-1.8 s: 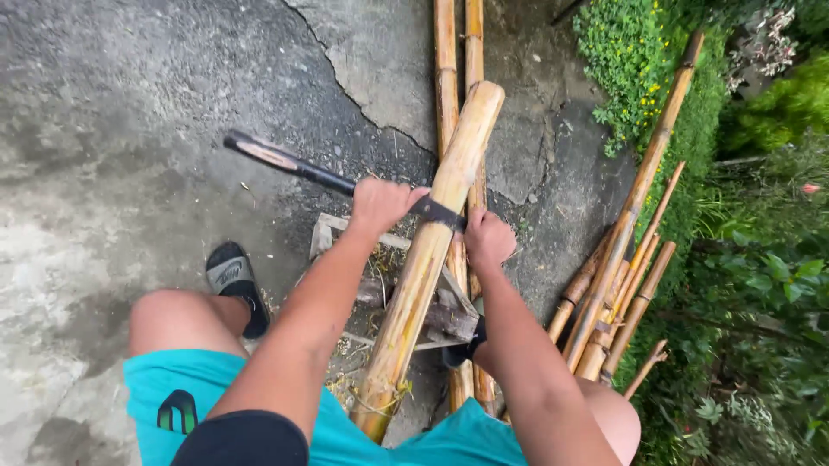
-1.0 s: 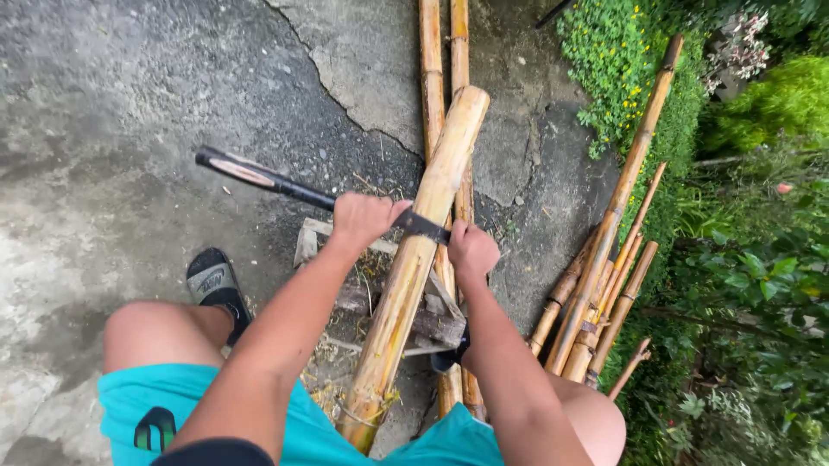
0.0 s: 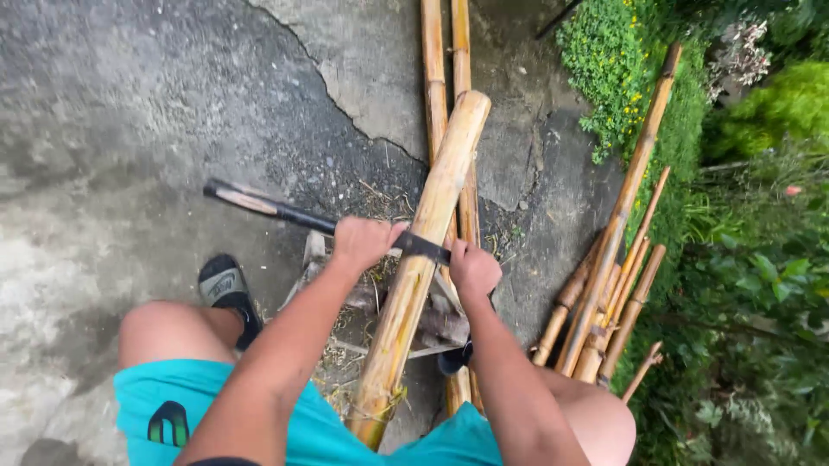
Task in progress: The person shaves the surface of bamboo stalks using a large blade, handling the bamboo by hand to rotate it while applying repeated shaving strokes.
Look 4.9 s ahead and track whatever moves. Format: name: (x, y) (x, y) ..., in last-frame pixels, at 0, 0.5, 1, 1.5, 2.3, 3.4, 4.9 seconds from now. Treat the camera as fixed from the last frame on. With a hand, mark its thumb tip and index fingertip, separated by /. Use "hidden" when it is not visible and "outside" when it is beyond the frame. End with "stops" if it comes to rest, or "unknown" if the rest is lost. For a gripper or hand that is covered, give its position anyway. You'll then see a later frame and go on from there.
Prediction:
large blade with long black handle: (332, 227) (318, 233) (295, 307) (335, 203) (328, 232) (325, 223) (302, 295)
left hand: (403, 218)/(381, 234) (398, 245)/(374, 256) (374, 312)/(349, 324) (408, 208)/(384, 225) (404, 240)/(382, 253) (398, 228)/(378, 240) (369, 298)/(351, 306)
right hand: (461, 231)/(465, 249) (458, 266)/(460, 280) (437, 331)/(439, 347) (469, 231)/(469, 244) (462, 262)/(462, 279) (464, 247)/(465, 262) (440, 314)/(443, 328)

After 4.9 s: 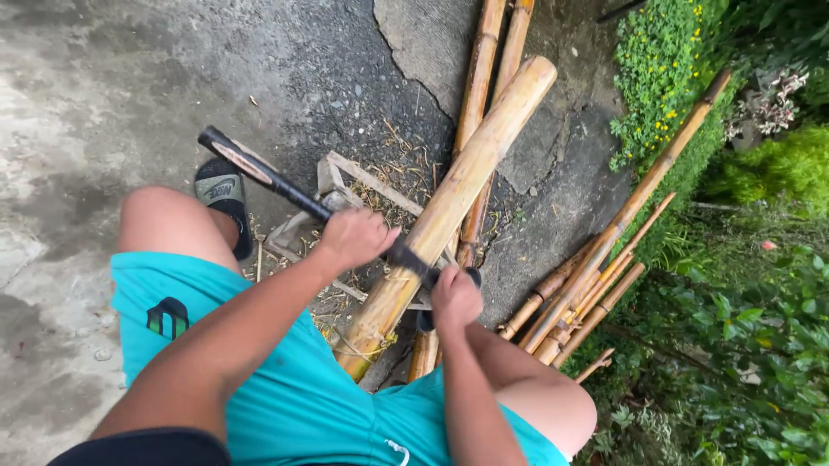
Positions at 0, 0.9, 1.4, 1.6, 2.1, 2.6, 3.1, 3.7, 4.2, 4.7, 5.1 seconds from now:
large blade with long black handle: (324, 214) (313, 214) (310, 224) (321, 196) (308, 245) (303, 231) (307, 239) (302, 240) (298, 236) (295, 250) (294, 249)
left hand: (395, 233)/(374, 237) (386, 232)/(364, 239) (387, 239)/(366, 243) (393, 214)/(371, 224) (380, 252)/(360, 257) (380, 256)/(359, 260) (383, 257)/(363, 263) (387, 268)/(365, 271) (382, 275)/(360, 279) (385, 271)/(362, 277) (393, 271)/(371, 275)
right hand: (454, 268)/(450, 283) (447, 259)/(447, 274) (446, 270)/(446, 283) (457, 239)/(455, 253) (442, 281)/(443, 295) (441, 286)/(440, 297) (440, 287)/(439, 301) (425, 301)/(426, 311) (428, 296)/(426, 305) (432, 292)/(435, 301) (437, 289)/(439, 298)

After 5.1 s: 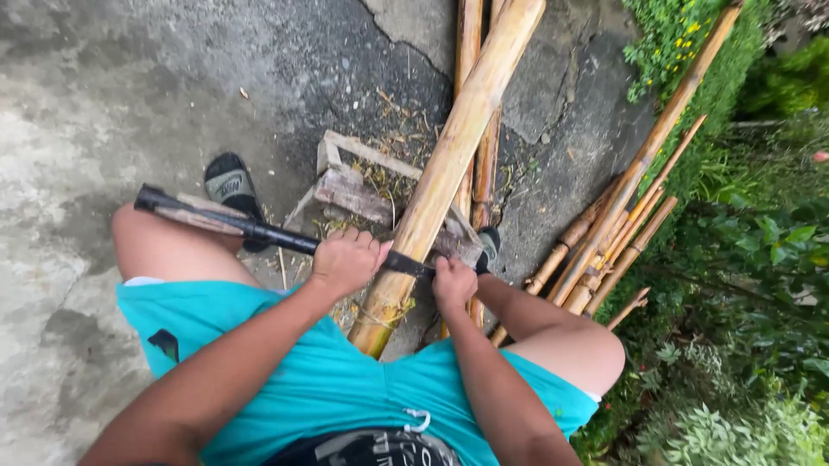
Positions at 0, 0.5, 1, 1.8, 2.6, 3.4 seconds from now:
large blade with long black handle: (291, 241) (296, 256) (291, 239) (301, 218) (296, 249) (290, 255)
left hand: (386, 250)/(365, 257) (390, 259)/(369, 263) (391, 259)/(371, 263) (404, 249)/(384, 251) (405, 256)/(384, 258) (392, 265)/(371, 271)
right hand: (441, 261)/(446, 270) (434, 284)/(436, 293) (436, 263)/(440, 270) (442, 264)/(441, 272) (444, 268)/(443, 274) (436, 275)/(437, 283)

